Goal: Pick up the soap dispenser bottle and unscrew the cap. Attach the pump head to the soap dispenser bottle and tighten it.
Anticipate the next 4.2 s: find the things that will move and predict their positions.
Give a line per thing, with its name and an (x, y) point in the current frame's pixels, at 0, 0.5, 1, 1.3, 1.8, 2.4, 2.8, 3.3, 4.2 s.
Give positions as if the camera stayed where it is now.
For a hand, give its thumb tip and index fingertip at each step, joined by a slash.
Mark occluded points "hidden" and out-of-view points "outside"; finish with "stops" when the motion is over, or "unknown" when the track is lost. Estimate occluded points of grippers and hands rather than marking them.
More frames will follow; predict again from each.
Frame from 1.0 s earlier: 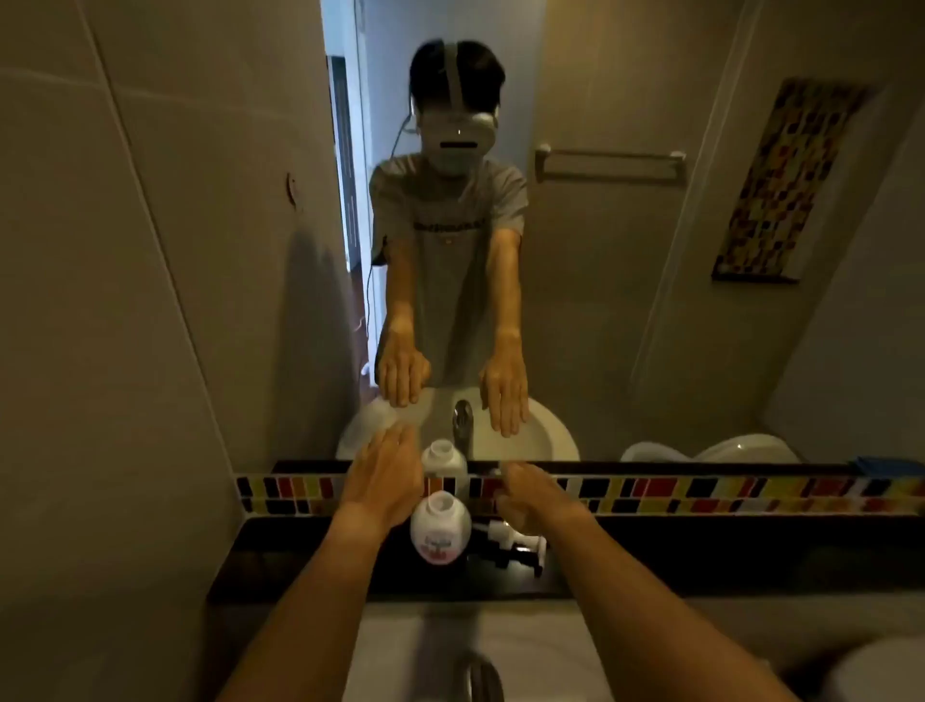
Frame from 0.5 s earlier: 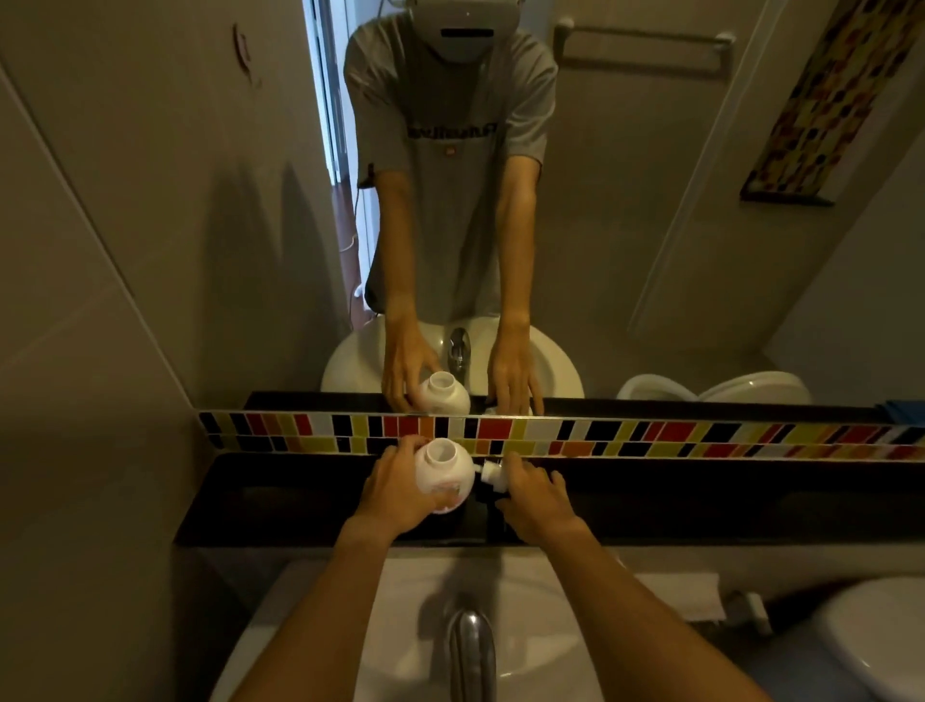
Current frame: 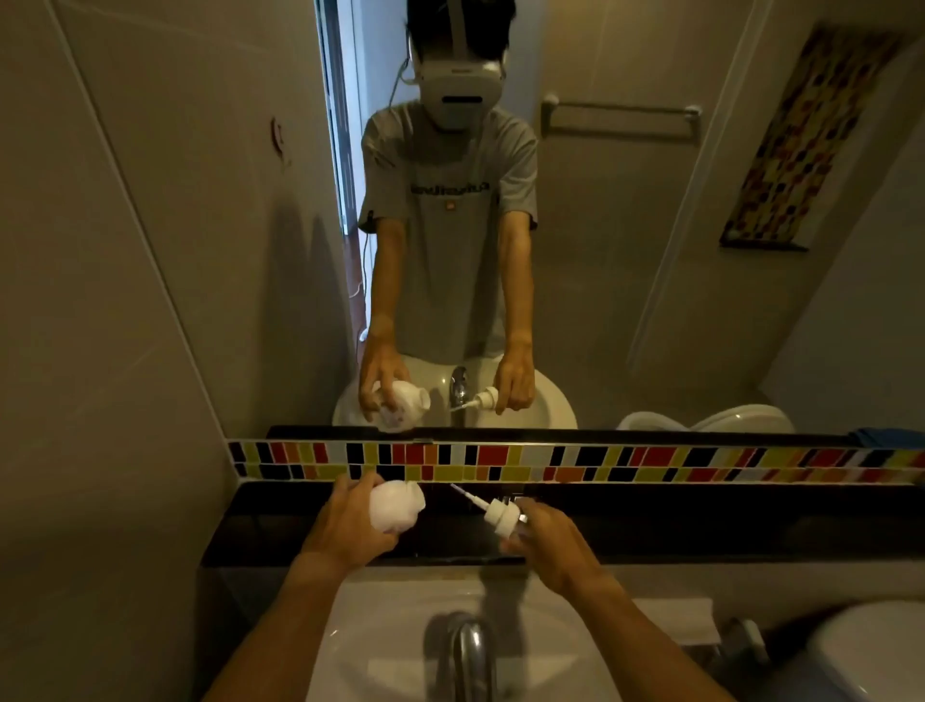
white soap bottle with pink label: (393, 507) (445, 543) (451, 541) (445, 487) (431, 502) (430, 492) (443, 497) (454, 508) (457, 521)
white pump head: (504, 517) (489, 544) (469, 453) (483, 420) (472, 414) (473, 417) (481, 423) stops
left hand: (404, 539)/(385, 485) (450, 569)/(450, 502) (469, 539)/(452, 498) (490, 492)/(443, 444) (465, 496)/(434, 449) (472, 489)/(431, 435) (483, 491)/(447, 448) (483, 489)/(458, 454) (462, 479)/(464, 468)
right hand: (503, 546)/(509, 513) (480, 571)/(477, 523) (497, 482)/(490, 450) (446, 424)/(460, 435) (433, 425)/(441, 424) (437, 426)/(456, 426) (443, 422)/(450, 427) (475, 433)/(461, 430) (502, 373)/(461, 391)

